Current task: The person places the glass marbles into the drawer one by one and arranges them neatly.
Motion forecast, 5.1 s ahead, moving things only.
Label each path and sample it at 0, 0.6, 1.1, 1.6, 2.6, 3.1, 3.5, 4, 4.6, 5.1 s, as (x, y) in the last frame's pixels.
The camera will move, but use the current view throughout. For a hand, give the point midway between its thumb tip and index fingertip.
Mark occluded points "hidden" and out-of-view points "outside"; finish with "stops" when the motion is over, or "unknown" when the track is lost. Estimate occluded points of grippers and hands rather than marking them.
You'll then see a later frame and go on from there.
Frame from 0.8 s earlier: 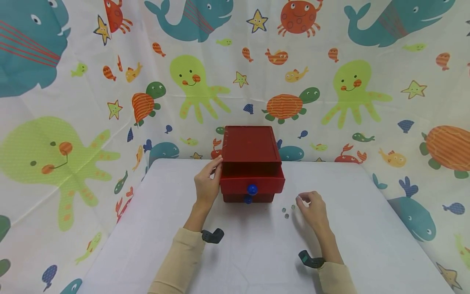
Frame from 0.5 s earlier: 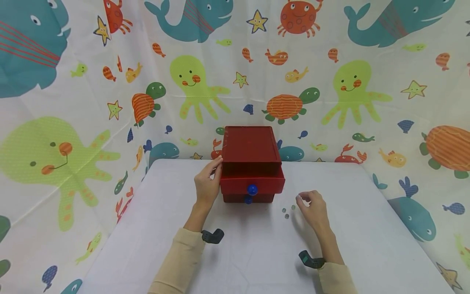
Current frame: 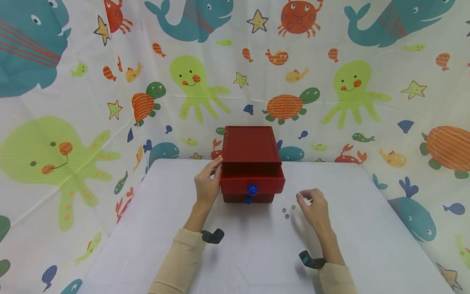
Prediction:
small glass marble: (300, 194) (300, 190) (300, 189) (300, 186) (291, 177) (281, 171) (272, 166) (264, 156) hidden hidden
right hand: (296, 195) (297, 191) (297, 190) (297, 187) (287, 178) (277, 174) (269, 168) (261, 158) (262, 169) (267, 170)

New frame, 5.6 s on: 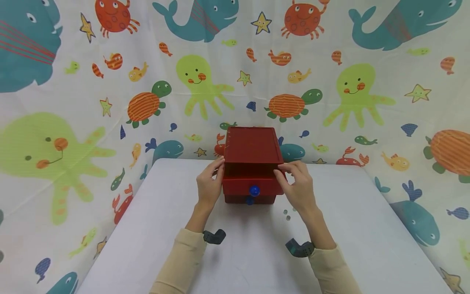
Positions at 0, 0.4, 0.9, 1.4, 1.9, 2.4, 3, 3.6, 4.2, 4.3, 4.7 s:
right hand: (273, 170) (276, 172) (279, 174) (286, 175) (292, 179) (293, 187) (294, 192) (293, 198) (291, 202) (291, 203) (290, 206)

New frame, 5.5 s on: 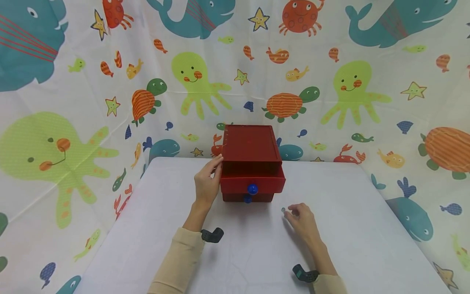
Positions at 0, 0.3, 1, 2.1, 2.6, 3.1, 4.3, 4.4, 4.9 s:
small glass marble: (286, 216) (286, 215) (286, 215) (287, 215) (288, 212) (289, 206) (293, 196) (293, 194) (292, 188)
right hand: (283, 212) (283, 213) (282, 216) (284, 215) (285, 211) (287, 207) (288, 197) (288, 196) (288, 190)

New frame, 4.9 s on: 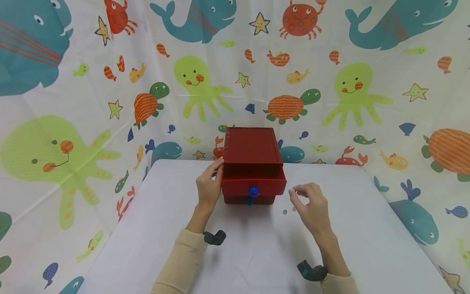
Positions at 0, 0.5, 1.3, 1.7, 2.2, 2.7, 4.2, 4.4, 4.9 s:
small glass marble: (292, 189) (289, 182) (275, 173) (268, 170) (260, 166) hidden hidden hidden hidden
right hand: (288, 192) (284, 184) (271, 177) (265, 173) (257, 168) (258, 164) (279, 172) (283, 171) (292, 172)

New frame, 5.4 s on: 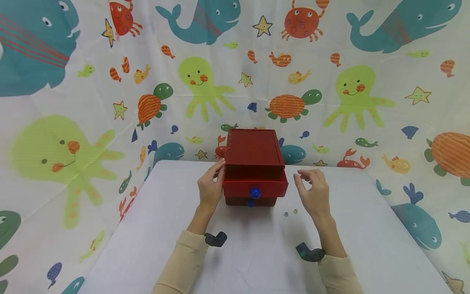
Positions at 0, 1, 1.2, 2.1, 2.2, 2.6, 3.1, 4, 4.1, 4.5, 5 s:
right hand: (293, 174) (294, 187) (293, 190) (294, 201) (294, 201) (293, 205) (293, 209) (293, 210) (293, 210) (294, 207) (294, 203)

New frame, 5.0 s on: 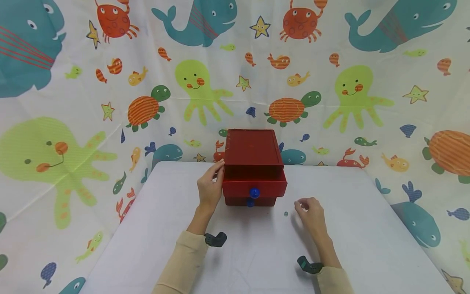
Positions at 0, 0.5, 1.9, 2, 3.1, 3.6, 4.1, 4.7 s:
small glass marble: (297, 203) (297, 195) (299, 178) (297, 176) hidden hidden hidden hidden
right hand: (294, 204) (294, 196) (295, 178) (292, 177) (276, 173) (280, 171) (286, 171) (285, 182)

